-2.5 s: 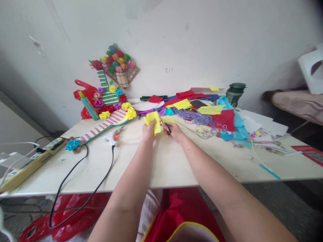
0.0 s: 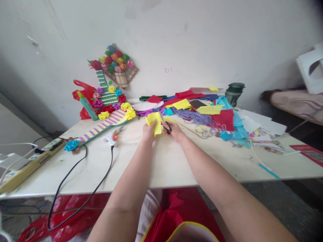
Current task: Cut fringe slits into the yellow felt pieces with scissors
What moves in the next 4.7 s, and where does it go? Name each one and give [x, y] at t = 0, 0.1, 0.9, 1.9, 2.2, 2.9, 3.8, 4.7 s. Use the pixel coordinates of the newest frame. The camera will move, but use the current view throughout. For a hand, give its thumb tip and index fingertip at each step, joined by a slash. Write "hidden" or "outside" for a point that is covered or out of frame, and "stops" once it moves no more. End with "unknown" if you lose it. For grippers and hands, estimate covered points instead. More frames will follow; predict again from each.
black-handled scissors: [166, 126] [166, 126] [166, 126] [167, 126] [167, 126] [167, 126] [167, 125] [168, 119]
yellow felt square: [155, 122] [155, 122] [155, 122] [155, 123] [155, 123] [155, 123] [156, 123] [146, 122]
left hand: [158, 120]/[156, 122] [158, 120]/[156, 122] [158, 120]/[156, 121] [159, 120]/[157, 121] [159, 120]/[157, 122] [159, 120]/[157, 121] [158, 121]/[156, 121] [148, 119]/[148, 118]
right hand: [163, 122]/[164, 127] [163, 123]/[164, 127] [162, 123]/[165, 128] [163, 122]/[164, 127] [163, 122]/[165, 127] [162, 123]/[164, 127] [164, 121]/[162, 125] [165, 122]/[167, 119]

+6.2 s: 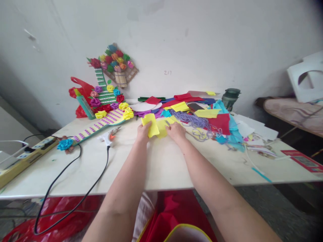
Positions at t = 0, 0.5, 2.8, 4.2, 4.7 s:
black-handled scissors: [168, 125] [167, 128] [172, 129] stops
yellow felt square: [151, 125] [157, 127] [159, 125] stops
right hand: [166, 126]/[169, 129] [161, 127]/[164, 131] [172, 118]/[168, 123] [170, 120]/[170, 119] [170, 123]/[170, 121]

